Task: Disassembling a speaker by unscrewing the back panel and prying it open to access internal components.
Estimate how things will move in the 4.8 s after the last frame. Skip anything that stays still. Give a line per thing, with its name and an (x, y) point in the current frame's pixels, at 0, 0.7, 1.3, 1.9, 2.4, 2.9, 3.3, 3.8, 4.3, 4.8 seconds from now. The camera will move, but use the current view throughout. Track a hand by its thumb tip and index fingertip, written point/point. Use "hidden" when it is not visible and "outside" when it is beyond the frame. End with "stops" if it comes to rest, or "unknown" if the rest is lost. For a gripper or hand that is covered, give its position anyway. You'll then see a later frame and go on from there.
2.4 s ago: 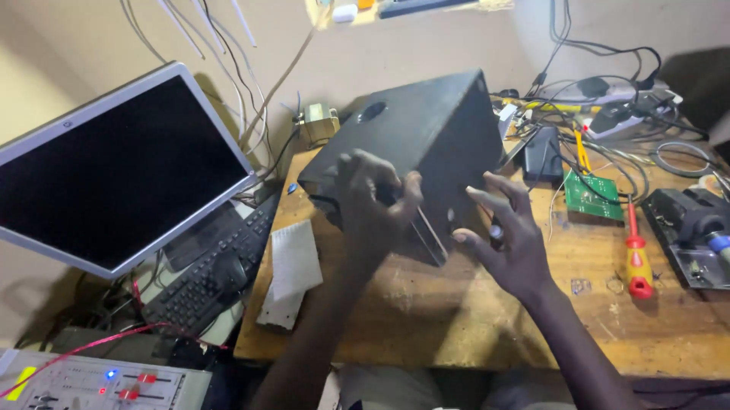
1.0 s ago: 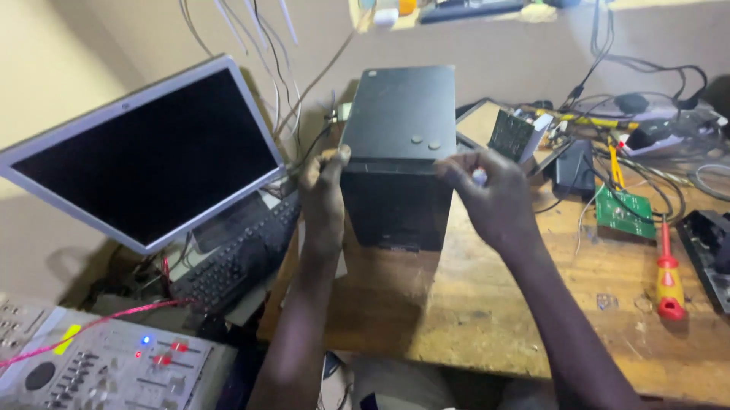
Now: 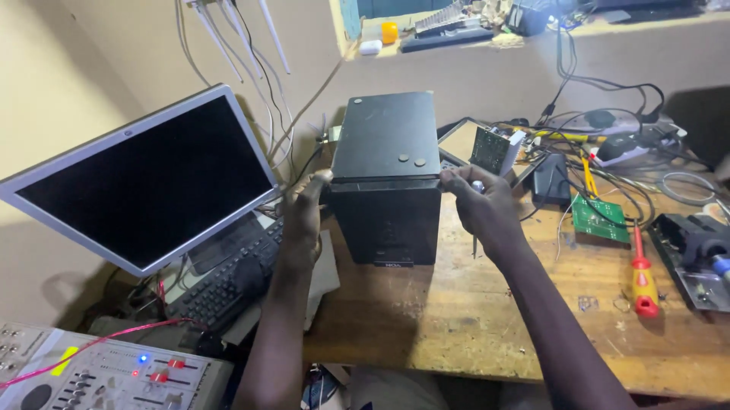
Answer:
small clear-handled tester screwdriver: (476, 216) (473, 212) (471, 220) (464, 224) (468, 248) (464, 225) (463, 223) (453, 252) (461, 264) (452, 254)
left hand: (334, 166)/(336, 182) (335, 173)/(339, 183) (329, 176)/(337, 194) (327, 194)/(331, 207) (331, 199)/(344, 225) (336, 199)/(338, 224) (326, 203)/(345, 216) (331, 212)/(342, 225) (333, 209)/(343, 225) (327, 205)/(335, 225)
right hand: (445, 177)/(444, 185) (438, 173)/(446, 178) (444, 177)/(451, 192) (448, 185)/(439, 207) (452, 205)/(444, 222) (445, 192)/(443, 218) (447, 189)/(444, 217) (465, 202)/(448, 211) (476, 208)/(458, 213) (440, 243)/(444, 224)

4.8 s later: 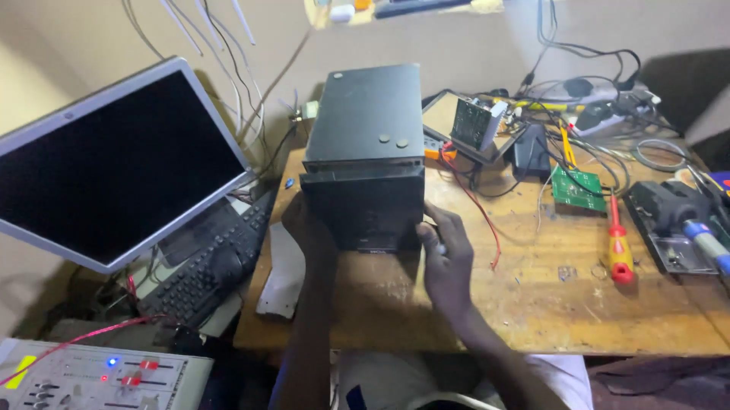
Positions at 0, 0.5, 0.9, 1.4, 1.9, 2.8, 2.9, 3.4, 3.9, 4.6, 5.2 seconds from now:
black speaker cabinet: (367, 139) (379, 145) (382, 144) (384, 143) (385, 142) (409, 148) (408, 148) (408, 144) (417, 142) stops
black plastic speaker panel: (366, 212) (368, 219) (372, 220) (376, 224) (381, 220) (363, 203) (363, 203) (363, 202) (375, 199) stops
small clear-handled tester screwdriver: (435, 233) (445, 227) (452, 223) (454, 224) (477, 276) (472, 265) (462, 254) (465, 235) (455, 246) (447, 247) (424, 248)
left hand: (301, 187)/(310, 209) (309, 193)/(315, 210) (313, 192)/(322, 207) (320, 198)/(327, 216) (311, 198)/(325, 213) (402, 245)/(320, 206) (416, 255)/(355, 212) (400, 235)/(314, 181) (423, 205)/(394, 173) (411, 218)/(397, 183) (400, 197)/(388, 189)
right hand: (422, 223)/(425, 203) (436, 199)/(427, 221) (434, 203)/(431, 227) (445, 199)/(440, 228) (444, 219)/(445, 227) (444, 224)/(440, 217) (475, 199)/(468, 185) (477, 214)/(487, 216) (456, 242)/(463, 239) (458, 242)/(448, 251) (438, 262)/(427, 246)

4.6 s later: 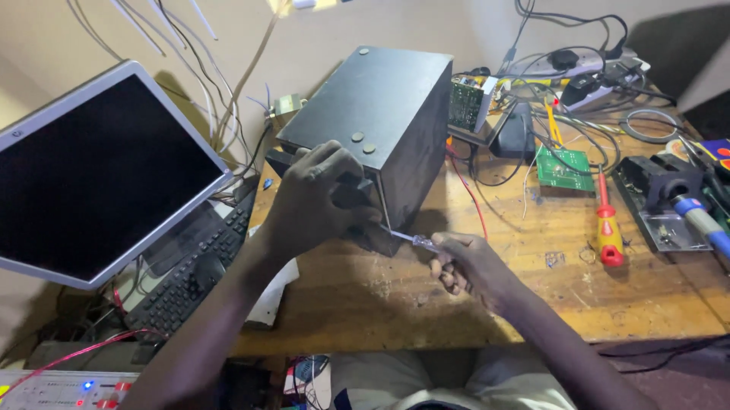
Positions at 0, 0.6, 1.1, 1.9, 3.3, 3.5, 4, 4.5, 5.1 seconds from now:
small clear-handled tester screwdriver: (424, 243) (399, 245) (395, 248) (398, 244) (397, 242) (397, 241) (396, 241) (416, 245) (416, 249)
left hand: (378, 217)/(358, 182) (363, 196)/(346, 190) (359, 203)/(355, 189) (375, 219)/(363, 183) (382, 175)/(323, 100) (387, 176)/(325, 96) (387, 176)/(326, 98) (385, 180)/(329, 99) (386, 174)/(332, 96)
right hand: (435, 237)/(426, 246) (412, 260)/(402, 243) (400, 258)/(402, 249) (406, 255)/(409, 233) (399, 253)/(403, 237) (400, 253)/(402, 241) (383, 243)/(402, 242) (423, 256)/(421, 253) (427, 261)/(428, 254)

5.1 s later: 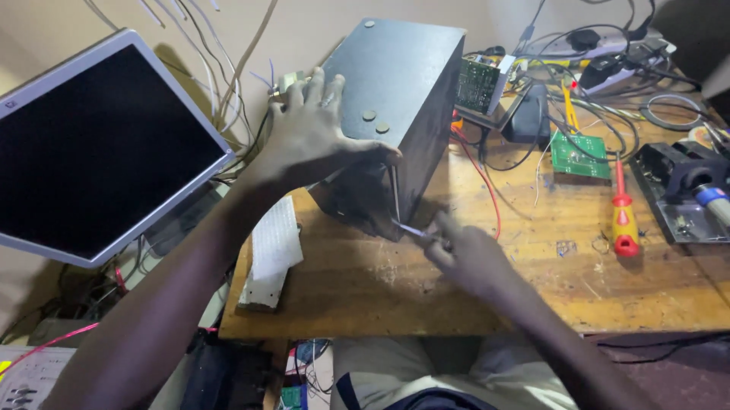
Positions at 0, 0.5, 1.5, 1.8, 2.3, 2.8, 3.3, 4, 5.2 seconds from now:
black speaker cabinet: (389, 112) (388, 113) (387, 114) (390, 117) (388, 113) (388, 115) (389, 111) (383, 114) (371, 116)
black plastic speaker panel: (351, 190) (350, 191) (351, 192) (352, 197) (349, 190) (349, 196) (348, 192) (342, 195) (318, 181)
small clear-handled tester screwdriver: (422, 235) (415, 245) (406, 232) (406, 235) (397, 234) (401, 233) (394, 235) (391, 239) (408, 201)
left hand: (395, 154)/(339, 71) (397, 158)/(337, 74) (392, 161)/(341, 75) (393, 164)/(345, 73) (392, 159)/(341, 72) (387, 157)/(344, 72) (393, 156)/(346, 68) (382, 158)/(344, 72) (386, 207)/(291, 189)
right hand: (433, 247)/(434, 240) (421, 261)/(422, 240) (409, 236)/(412, 224) (407, 236)/(407, 228) (388, 241)/(402, 224) (419, 244)/(401, 239) (381, 241)/(382, 218) (382, 244)/(381, 229) (378, 222)/(430, 172)

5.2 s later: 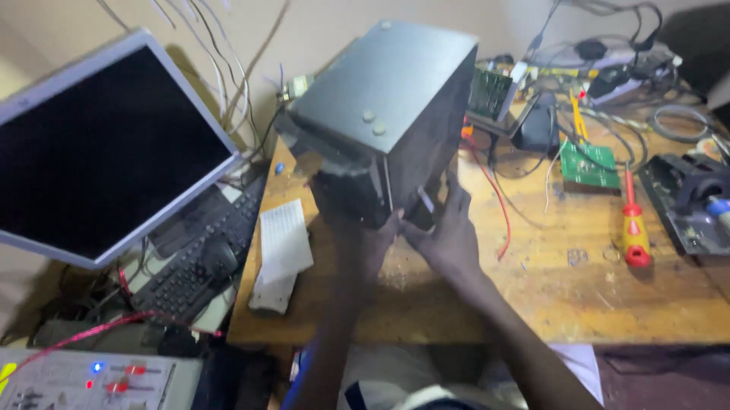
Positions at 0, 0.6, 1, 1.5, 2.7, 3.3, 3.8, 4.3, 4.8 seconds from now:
black speaker cabinet: (392, 116) (397, 114) (394, 112) (398, 112) (449, 126) (435, 127) (430, 128) (426, 130) (410, 138)
black plastic speaker panel: (335, 180) (338, 177) (336, 180) (369, 193) (481, 209) (480, 205) (495, 191) (488, 195) (485, 201)
small clear-handled tester screwdriver: (427, 202) (419, 205) (415, 208) (466, 219) (604, 159) (624, 142) (413, 200) (426, 216) (422, 207)
left hand: (405, 207)/(310, 187) (397, 206)/(332, 179) (314, 174)/(313, 175) (359, 198)/(331, 185) (448, 125)/(456, 120) (433, 169)/(449, 128) (396, 144)/(427, 153) (395, 149)/(418, 159) (416, 217)/(351, 157)
right hand: (397, 222)/(449, 173) (391, 221)/(433, 168) (387, 222)/(431, 170) (432, 237)/(446, 197) (580, 150)/(556, 159) (594, 128)/(580, 109) (396, 192)/(421, 198) (406, 200)/(427, 213) (394, 198)/(424, 201)

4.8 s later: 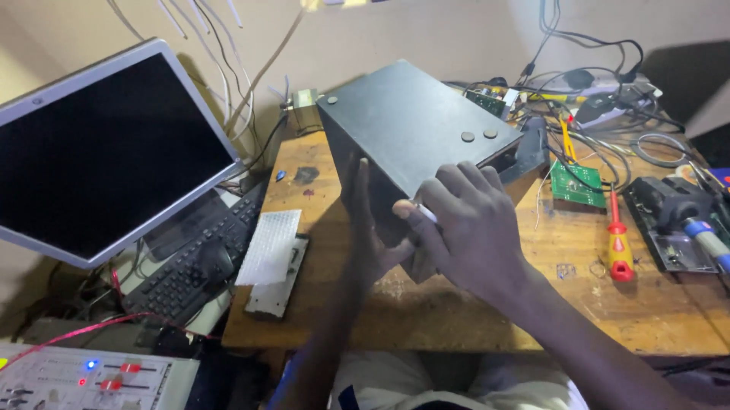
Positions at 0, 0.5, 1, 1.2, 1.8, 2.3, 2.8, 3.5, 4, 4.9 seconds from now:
black speaker cabinet: (416, 150) (430, 146) (432, 149) (429, 148) (429, 152) (430, 150) (426, 147) (416, 151) (421, 151) (428, 157)
black plastic speaker panel: (485, 211) (494, 218) (500, 223) (499, 225) (498, 220) (504, 210) (525, 194) (529, 166) (536, 156) (538, 161)
small clear-handled tester screwdriver: (428, 214) (459, 242) (481, 255) (485, 257) (477, 236) (495, 236) (481, 249) (494, 228) (507, 221) (518, 279)
left hand: (418, 226)/(360, 166) (423, 225)/(378, 149) (425, 247)/(375, 173) (422, 244)/(374, 173) (429, 253)/(376, 192) (434, 265)/(385, 187) (461, 258)/(451, 204) (484, 233)/(465, 189) (467, 238)/(470, 186) (515, 183)/(523, 116)
right hand: (402, 204)/(428, 210) (418, 206)/(453, 236) (445, 210)/(470, 249) (446, 209)/(470, 248) (433, 205)/(461, 230) (471, 209)/(463, 214) (444, 244)/(542, 182) (491, 233)/(501, 223) (501, 222)/(517, 215) (504, 282)/(509, 262)

